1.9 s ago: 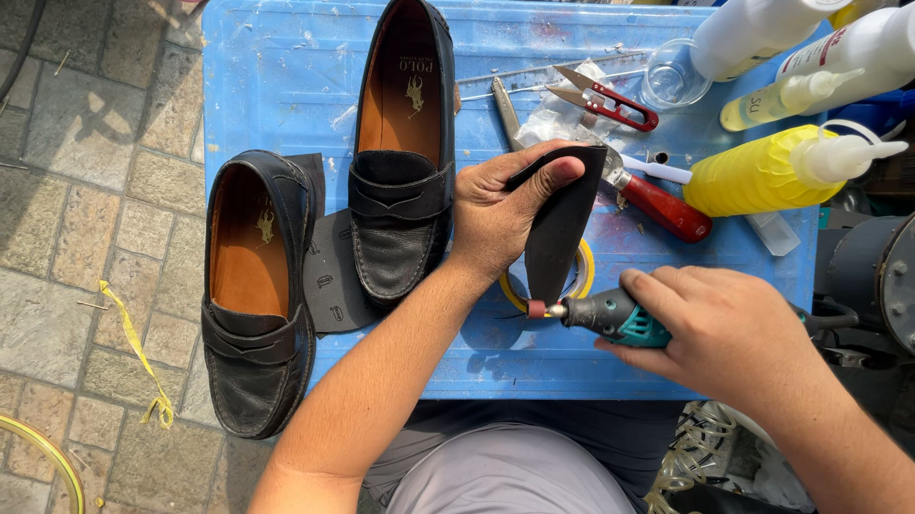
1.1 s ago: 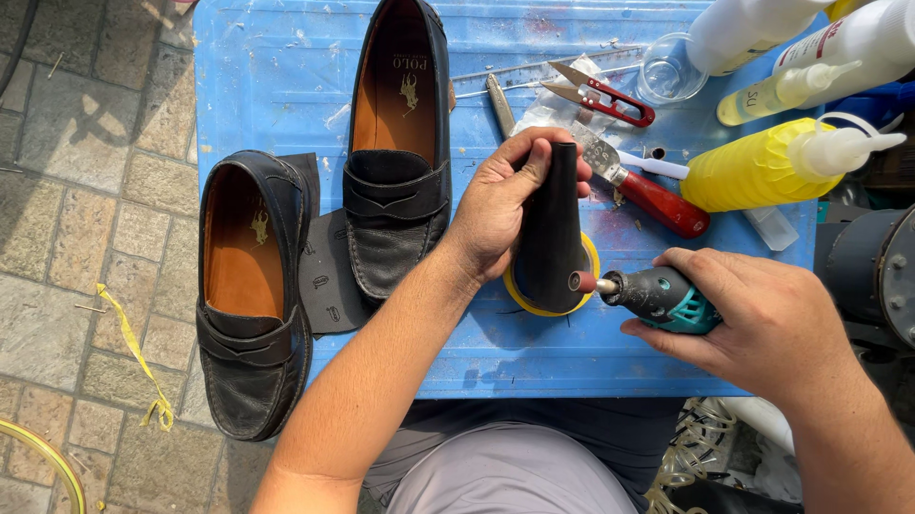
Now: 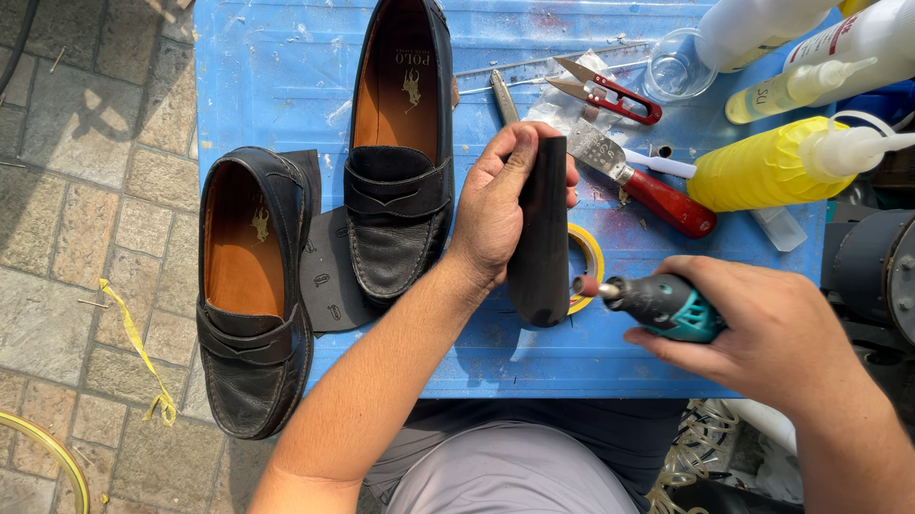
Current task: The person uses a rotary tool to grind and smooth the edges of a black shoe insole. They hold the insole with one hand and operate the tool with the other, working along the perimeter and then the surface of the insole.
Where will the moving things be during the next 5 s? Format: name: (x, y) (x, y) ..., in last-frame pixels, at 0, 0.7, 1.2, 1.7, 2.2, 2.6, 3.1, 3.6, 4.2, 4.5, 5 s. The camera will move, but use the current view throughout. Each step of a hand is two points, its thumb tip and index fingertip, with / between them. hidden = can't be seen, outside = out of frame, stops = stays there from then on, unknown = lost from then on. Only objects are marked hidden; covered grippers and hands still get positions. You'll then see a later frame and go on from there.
black shoe insole: (540, 236) (562, 256) (543, 293) (572, 292) (578, 295) (576, 319) (549, 325) (538, 333) (532, 334) (530, 335) (525, 355)
teal and black rotary tool: (675, 308) (727, 327) (720, 344) (722, 349) (727, 353) (725, 359) (701, 362) (660, 318) (657, 303) (660, 298) (702, 294)
left hand: (527, 134)/(557, 138) (544, 252)/(501, 172) (524, 324)/(494, 288) (579, 332)/(579, 265) (565, 283)/(577, 225) (568, 285)/(580, 258) (566, 298)/(557, 259) (569, 324)/(574, 286) (563, 325)/(568, 286) (558, 325)/(564, 287) (562, 353)/(553, 319)
right hand: (633, 341)/(668, 276) (690, 334)/(705, 296) (728, 356)/(661, 323) (739, 365)/(668, 327) (747, 367)/(678, 334) (746, 376)/(679, 340) (715, 387)/(650, 342) (627, 349)/(645, 293) (629, 332)/(649, 272) (638, 327)/(654, 266) (662, 328)/(691, 257)

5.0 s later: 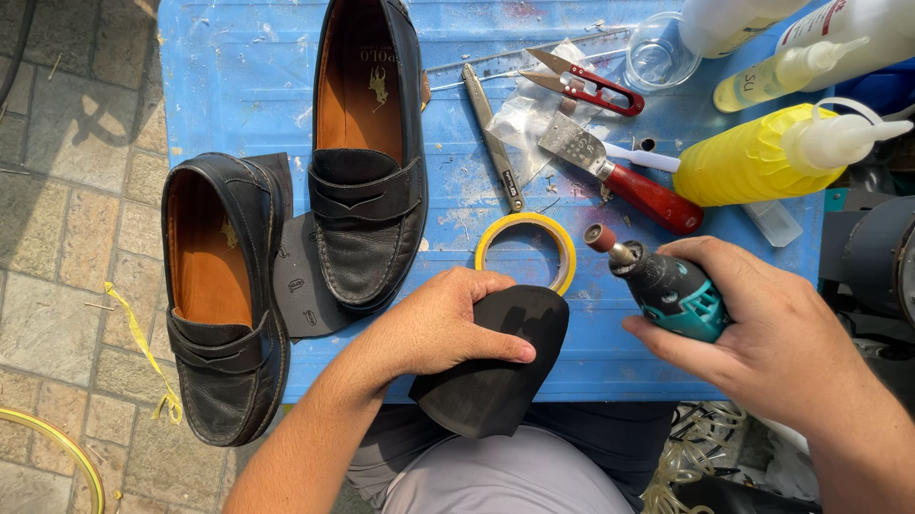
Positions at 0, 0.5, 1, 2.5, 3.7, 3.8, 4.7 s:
black shoe insole: (495, 363) (531, 385) (491, 228) (515, 224) (525, 216) (538, 229) (503, 273)
teal and black rotary tool: (678, 297) (672, 336) (642, 320) (629, 314) (666, 301) (669, 297) (611, 313)
left hand: (530, 361)/(526, 324) (499, 409)/(554, 310) (552, 334)/(536, 289) (523, 249)/(517, 238) (507, 250)/(513, 206) (510, 250)/(525, 229) (474, 299)/(481, 258)
right hand: (636, 334)/(668, 258) (639, 369)/(614, 305) (616, 325)/(599, 272) (627, 342)/(618, 281) (626, 332)/(652, 265) (610, 327)/(654, 260) (595, 325)/(593, 257)

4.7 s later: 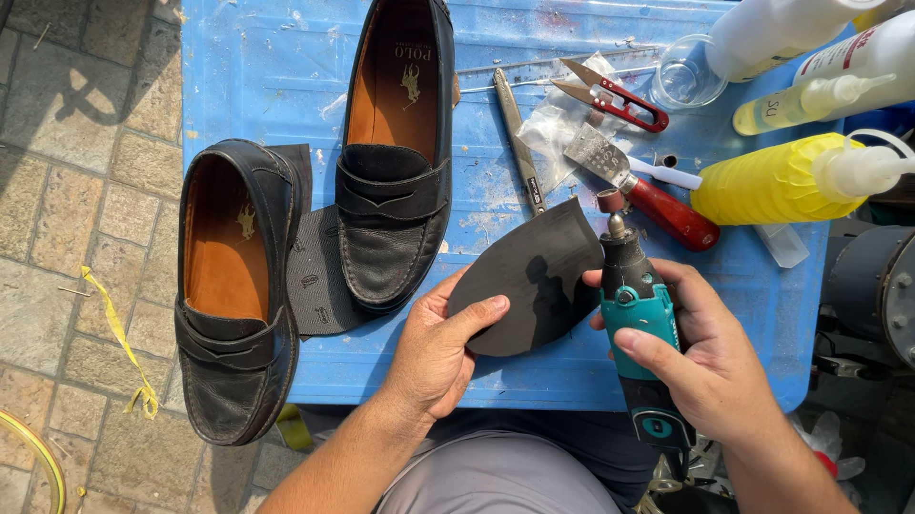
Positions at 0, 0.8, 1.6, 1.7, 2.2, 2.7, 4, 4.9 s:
black shoe insole: (529, 280) (527, 274) (533, 277) (533, 277) (534, 280) (543, 274) (537, 307) (526, 296)
teal and black rotary tool: (640, 326) (631, 311) (596, 329) (587, 340) (633, 317) (575, 350) (639, 326) (638, 297)
left hand: (501, 304)/(506, 263) (504, 301)/(516, 263) (514, 307)/(523, 266) (515, 305)/(524, 266) (515, 307)/(525, 267) (514, 308)/(525, 265) (511, 352)/(537, 275) (516, 295)/(535, 239)
right hand: (625, 336)/(623, 269) (604, 323)/(625, 268) (572, 352)/(587, 286) (564, 361)/(580, 293) (608, 330)/(625, 281) (551, 376)/(567, 302) (629, 333)/(620, 268) (609, 324)/(635, 244)

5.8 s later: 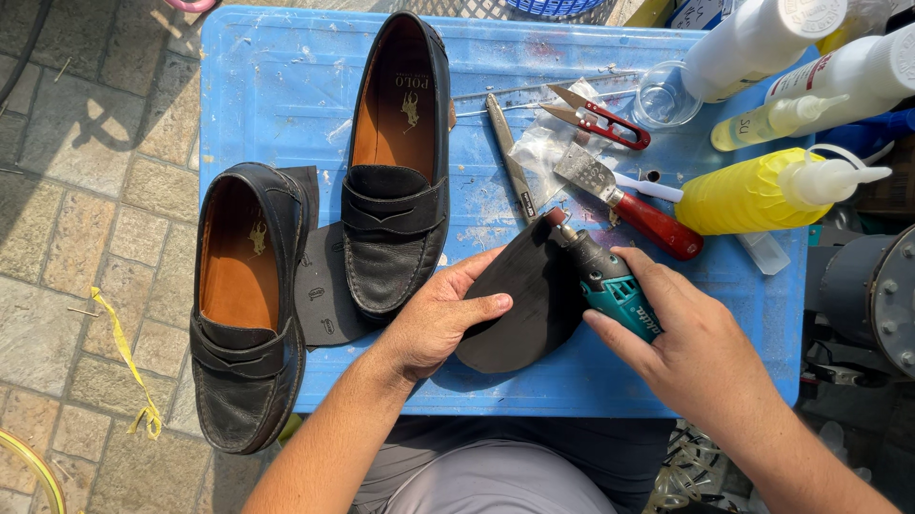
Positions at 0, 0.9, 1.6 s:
black shoe insole: (522, 300) (519, 321) (546, 311)
teal and black rotary tool: (619, 298) (658, 314) (640, 316)
left hand: (509, 302)/(527, 252) (509, 318)/(512, 278) (540, 327)/(541, 278)
right hand: (592, 323)/(620, 249) (621, 333)/(642, 266) (614, 333)/(614, 271)

